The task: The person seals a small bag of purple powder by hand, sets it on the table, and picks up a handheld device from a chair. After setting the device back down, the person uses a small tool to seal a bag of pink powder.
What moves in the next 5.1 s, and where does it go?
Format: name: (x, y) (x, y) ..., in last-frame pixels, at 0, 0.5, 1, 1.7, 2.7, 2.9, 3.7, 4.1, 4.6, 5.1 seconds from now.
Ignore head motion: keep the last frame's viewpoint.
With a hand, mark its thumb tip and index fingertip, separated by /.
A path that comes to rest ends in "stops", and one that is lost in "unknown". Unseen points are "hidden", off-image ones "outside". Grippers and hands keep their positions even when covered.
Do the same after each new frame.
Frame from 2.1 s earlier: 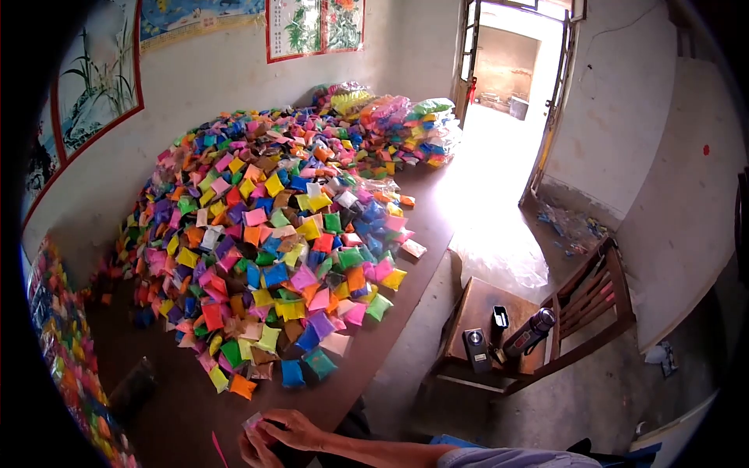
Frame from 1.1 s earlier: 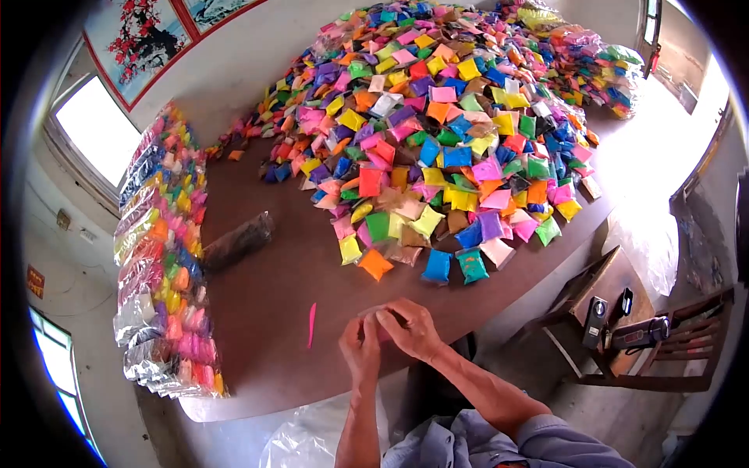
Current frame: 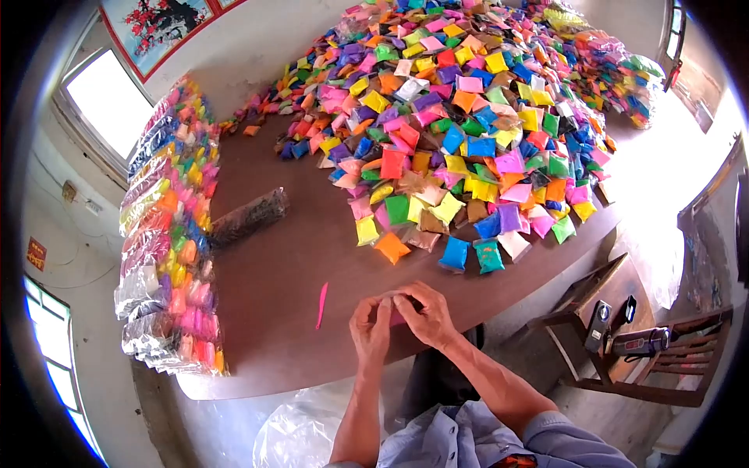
left hand: (385, 300)/(387, 300) (382, 305)/(386, 303) (378, 312)/(381, 306) (387, 313)/(385, 310) (394, 317)/(391, 308) (389, 315)/(385, 307) (392, 313)/(390, 302) (390, 314)/(388, 308) (382, 309)/(382, 307) (382, 308)/(384, 306)

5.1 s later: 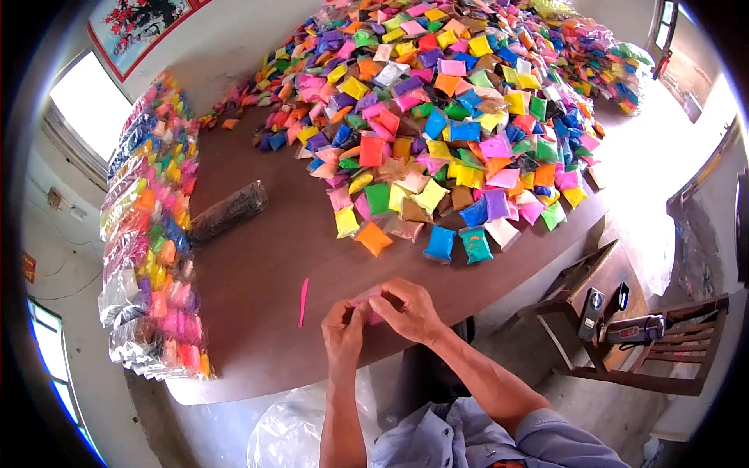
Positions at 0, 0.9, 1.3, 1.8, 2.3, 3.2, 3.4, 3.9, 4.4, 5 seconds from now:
small bag of pink powder: (371, 307) (373, 307) (372, 304) (370, 299) (365, 289) (365, 293) (365, 293) (367, 297) stops

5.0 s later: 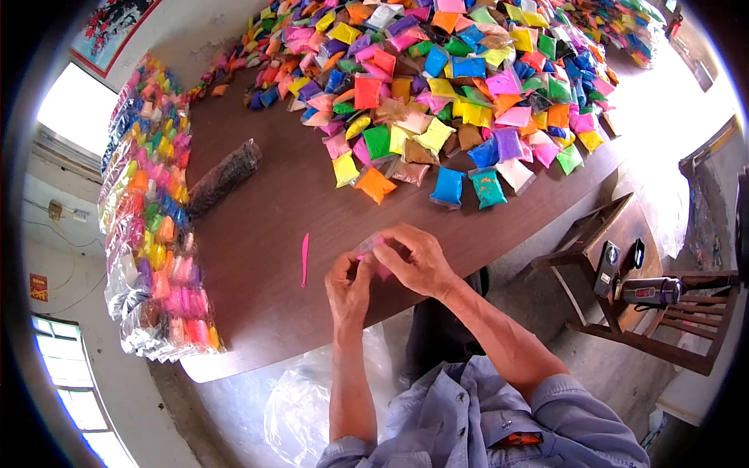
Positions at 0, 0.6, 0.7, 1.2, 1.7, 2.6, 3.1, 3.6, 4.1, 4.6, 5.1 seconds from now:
small bag of pink powder: (372, 253) (366, 250) (367, 248) (362, 244) (378, 252) (379, 263) (384, 259) (387, 255) (391, 259) (391, 262) (387, 268)
thin pink plastic tool: (304, 259) (304, 259) (304, 259) (304, 259) (304, 259) (304, 259) (301, 254) (312, 255) (353, 279) (356, 281) (362, 284)
left hand: (370, 256)/(371, 258) (371, 254)/(372, 260) (374, 255)/(371, 260) (372, 253)/(369, 257) (370, 273)/(354, 262) (353, 266)/(352, 263) (299, 258)/(295, 256) (303, 265)/(303, 260) (350, 283)/(347, 279) (349, 286)/(351, 283) (353, 291)/(355, 285)
right hand: (380, 249)/(380, 240) (380, 247)/(380, 244) (380, 247)/(381, 243) (384, 239)/(385, 231) (387, 250)/(386, 244) (385, 255)/(382, 248) (392, 243)/(387, 244) (391, 246)/(388, 244) (384, 255)/(382, 251) (383, 256)/(379, 253) (380, 260)/(376, 255)

